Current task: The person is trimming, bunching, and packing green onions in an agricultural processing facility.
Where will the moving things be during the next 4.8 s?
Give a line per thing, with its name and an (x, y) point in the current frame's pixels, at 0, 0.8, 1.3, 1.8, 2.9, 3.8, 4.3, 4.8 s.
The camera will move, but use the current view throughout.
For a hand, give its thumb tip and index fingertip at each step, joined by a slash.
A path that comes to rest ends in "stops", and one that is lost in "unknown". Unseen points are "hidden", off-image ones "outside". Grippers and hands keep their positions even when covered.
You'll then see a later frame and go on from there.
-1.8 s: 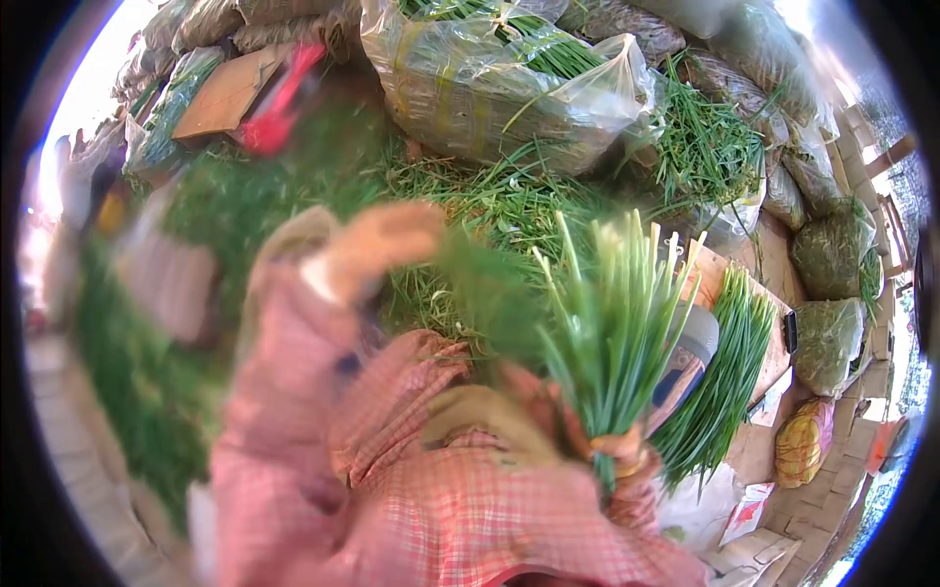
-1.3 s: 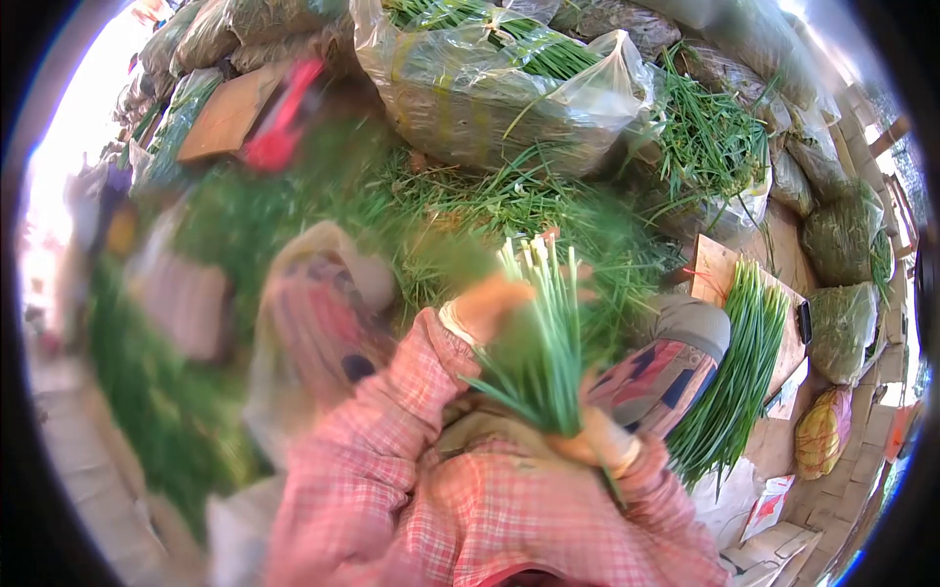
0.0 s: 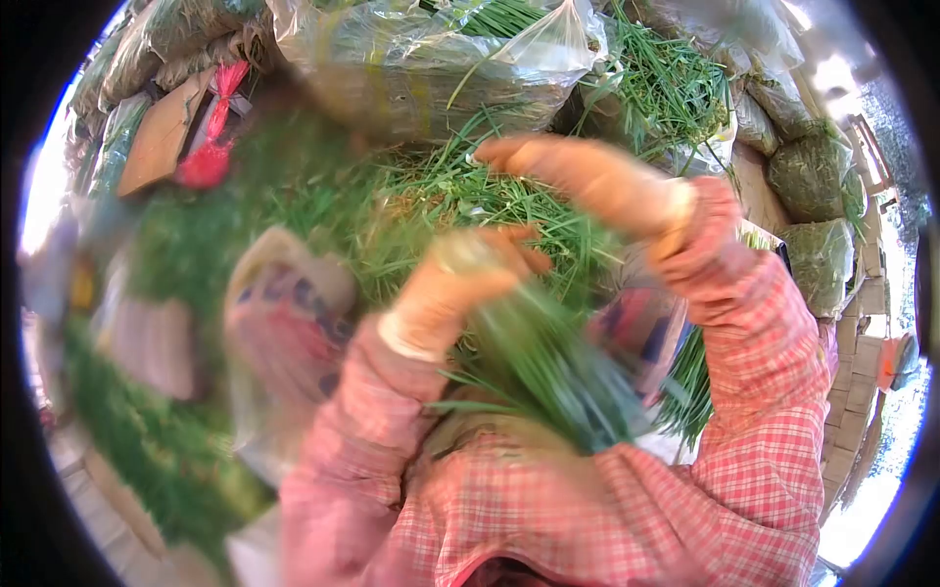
bunch of green onions: (536, 352) (438, 150) (609, 176) (445, 214) (449, 281) (326, 198) (347, 238) (277, 230)
left hand: (509, 280)/(518, 260) (562, 348)/(577, 337) (542, 464)/(573, 428) (472, 409)/(467, 377) (479, 372)/(480, 369) (402, 385)/(396, 354) (414, 432)/(402, 394) (357, 370)/(347, 350)
right hand: (542, 188)/(495, 173) (642, 306)/(548, 316) (542, 339)/(516, 292) (419, 359)/(413, 327) (428, 236)/(419, 238) (499, 329)/(488, 298) (399, 261)/(402, 252) (717, 411)/(713, 410)

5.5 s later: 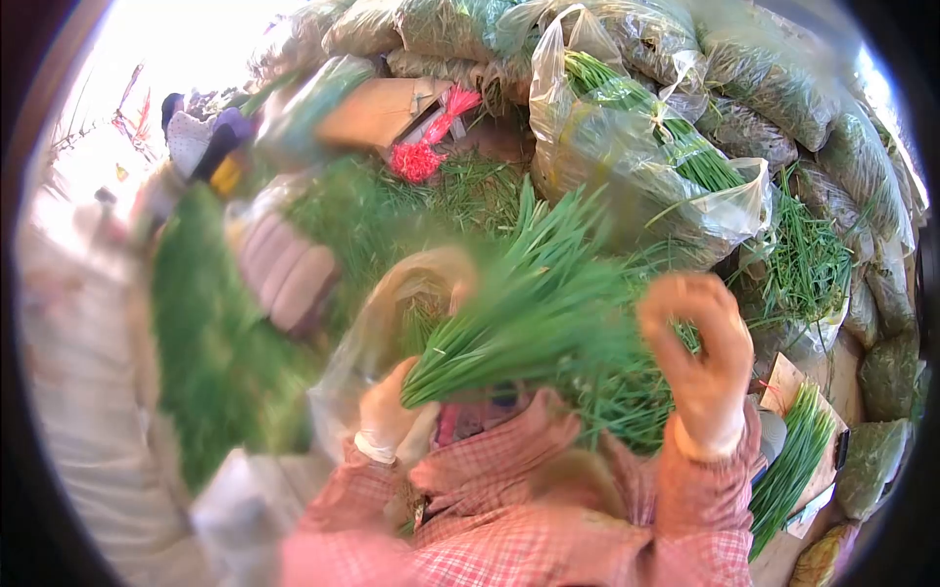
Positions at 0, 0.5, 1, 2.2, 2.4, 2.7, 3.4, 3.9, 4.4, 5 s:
bunch of green onions: (521, 316) (510, 327) (515, 315) (511, 318) (517, 316) (522, 326) (458, 332) (476, 340) (472, 343) (487, 338)
left hand: (435, 393)/(420, 359) (432, 394)/(419, 355) (432, 407)/(422, 353) (451, 427)/(443, 380) (448, 424)/(444, 379) (448, 425)/(456, 380) (449, 429)/(446, 393) (471, 436)/(489, 407) (492, 449)/(492, 407) (516, 456)/(513, 402)
right hand: (633, 334)/(646, 310) (511, 445)/(508, 437) (526, 416)/(501, 379) (526, 357)/(538, 335) (508, 371)/(522, 352) (474, 396)/(480, 384) (710, 368)/(716, 357) (550, 415)/(545, 400) (675, 327)/(679, 322) (508, 434)/(509, 421)

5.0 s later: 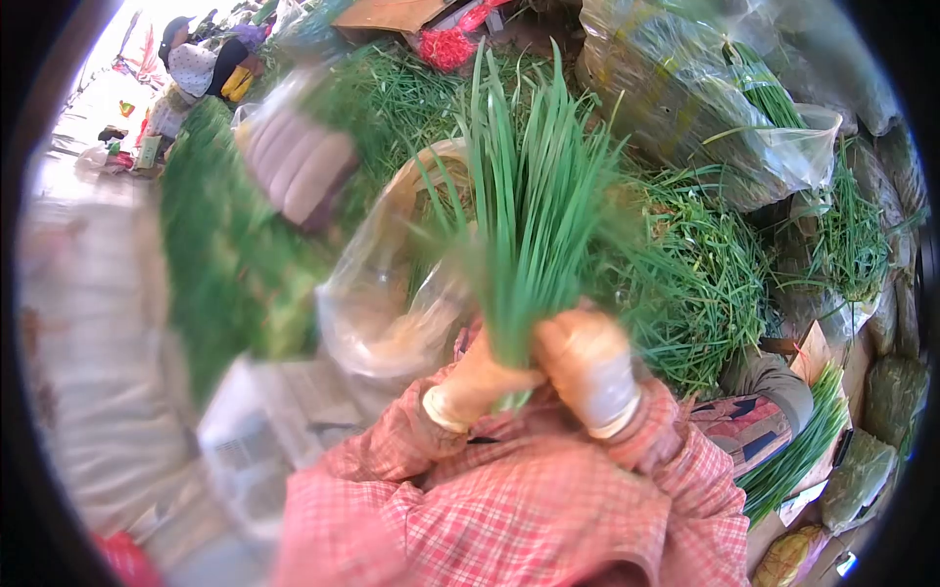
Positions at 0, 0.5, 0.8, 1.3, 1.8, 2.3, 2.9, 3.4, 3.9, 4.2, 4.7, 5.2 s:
bunch of green onions: (532, 227) (538, 231) (566, 295) (701, 218) hidden (815, 449) (803, 445) (789, 440) (789, 440) (789, 440) (807, 444) (811, 444)
red tying string: hidden hidden hidden (807, 372) (807, 372) (807, 372) (807, 372) (807, 372) hidden hidden hidden (836, 431)
left hand: (554, 383)/(555, 312) (528, 376)/(532, 303) (405, 358)/(431, 307) (497, 123)/(663, 74) unknown
right hand: (544, 351)/(547, 335) (648, 379)/(647, 378) (617, 384)/(611, 372) unknown

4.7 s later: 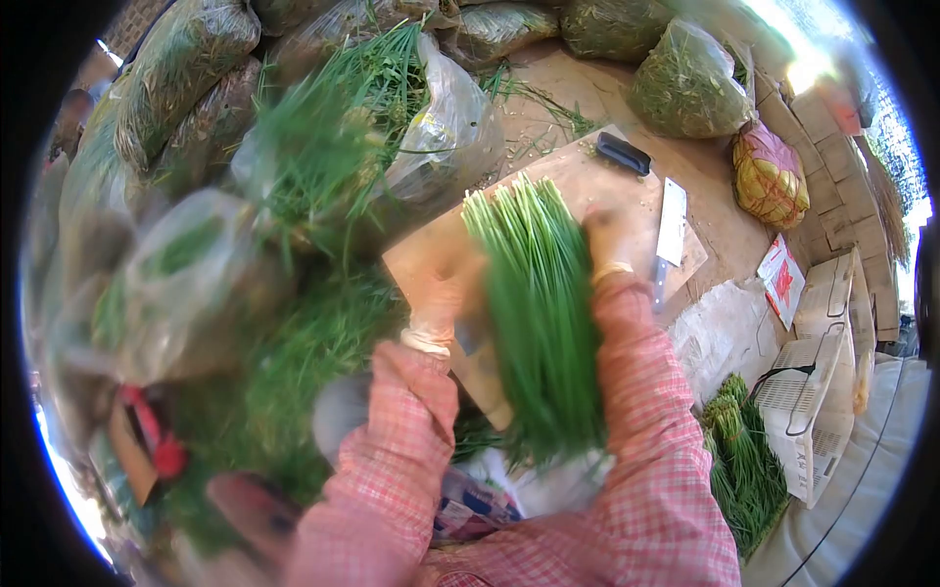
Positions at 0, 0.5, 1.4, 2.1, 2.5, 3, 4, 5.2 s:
bunch of green onions: (540, 308) (532, 316) (538, 334) (543, 328) (535, 320) (538, 318) (572, 334) (601, 187)
red tying string: hidden (535, 252) (562, 246) (554, 247) (556, 254) (564, 246) hidden hidden
left hand: (479, 261)/(480, 258) (513, 264)/(519, 263) (546, 250)/(535, 252) (549, 251)/(538, 248) (539, 287)/(559, 237) (547, 272)/(557, 259) (600, 288)/(576, 268) (501, 332)/(486, 238)
right hand: (586, 208)/(591, 219) (572, 223)/(577, 233) (566, 241)/(567, 247) (560, 249)/(559, 249) (566, 247)/(569, 245) (571, 247)/(572, 250) (488, 339)/(471, 317) (515, 289)/(541, 238)

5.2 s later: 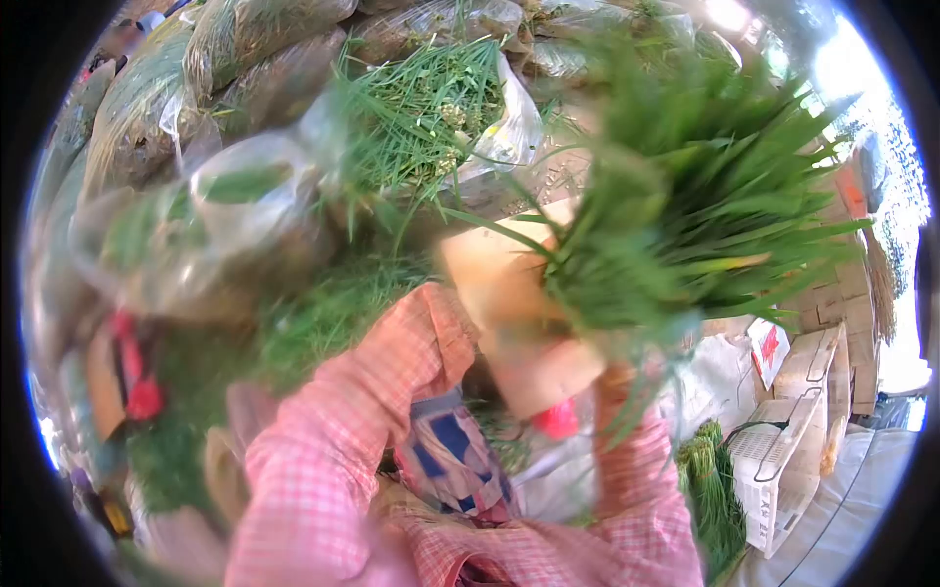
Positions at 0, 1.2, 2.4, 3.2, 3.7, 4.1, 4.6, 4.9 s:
bunch of green onions: (668, 220) (697, 315) (618, 319) (602, 322) stops
left hand: (591, 305)/(596, 235) (647, 316)/(671, 281) (513, 321)/(502, 288) (466, 291)/(461, 287) (514, 306)/(508, 295) (472, 285)/(463, 288) (498, 319)/(508, 314) (484, 315)/(491, 307)
right hand: (571, 289)/(602, 252) (615, 322)/(624, 302) (566, 306)/(567, 299) (581, 299)/(571, 295) stops

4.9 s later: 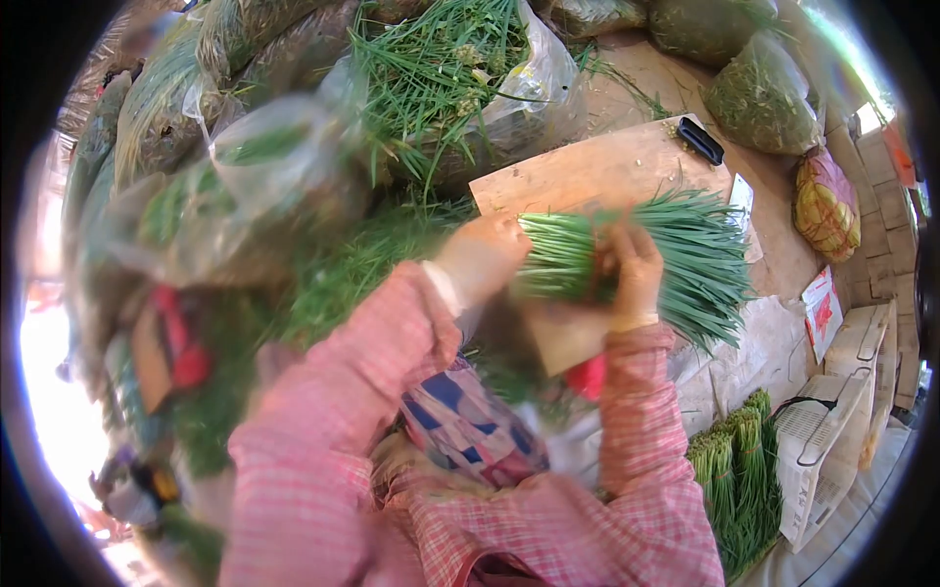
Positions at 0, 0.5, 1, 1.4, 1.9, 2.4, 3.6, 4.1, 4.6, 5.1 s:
bunch of green onions: (646, 261) (643, 256) (641, 259) (654, 260) (633, 247) (636, 243) (803, 109) (609, 242) (560, 237) (548, 235)
red tying string: (602, 232) (606, 229) (604, 230) (603, 234) (587, 284) (591, 290) hidden (635, 274) (653, 290) (666, 302)
cleaver knife: (740, 201) (740, 201) (740, 201) (740, 201) (740, 201) (740, 201) (745, 229) (733, 216) (702, 298) (678, 306)
left hand: (507, 253)/(515, 244) (544, 206)/(532, 198) (468, 183)/(457, 185) (581, 261)/(587, 213) (577, 231)/(576, 214) (575, 243)/(578, 210) (778, 222)/(787, 71) (614, 294)/(652, 220) (651, 302)/(652, 268) (644, 289)/(644, 266)
right hand: (618, 229)/(608, 228) (617, 230)/(609, 229) (616, 233)/(608, 231) (615, 221)/(606, 211) (584, 329)/(576, 330) (597, 324)/(586, 311) (726, 260)/(752, 255) (723, 244)/(730, 243) (686, 373)/(697, 360) (664, 379)/(667, 378)

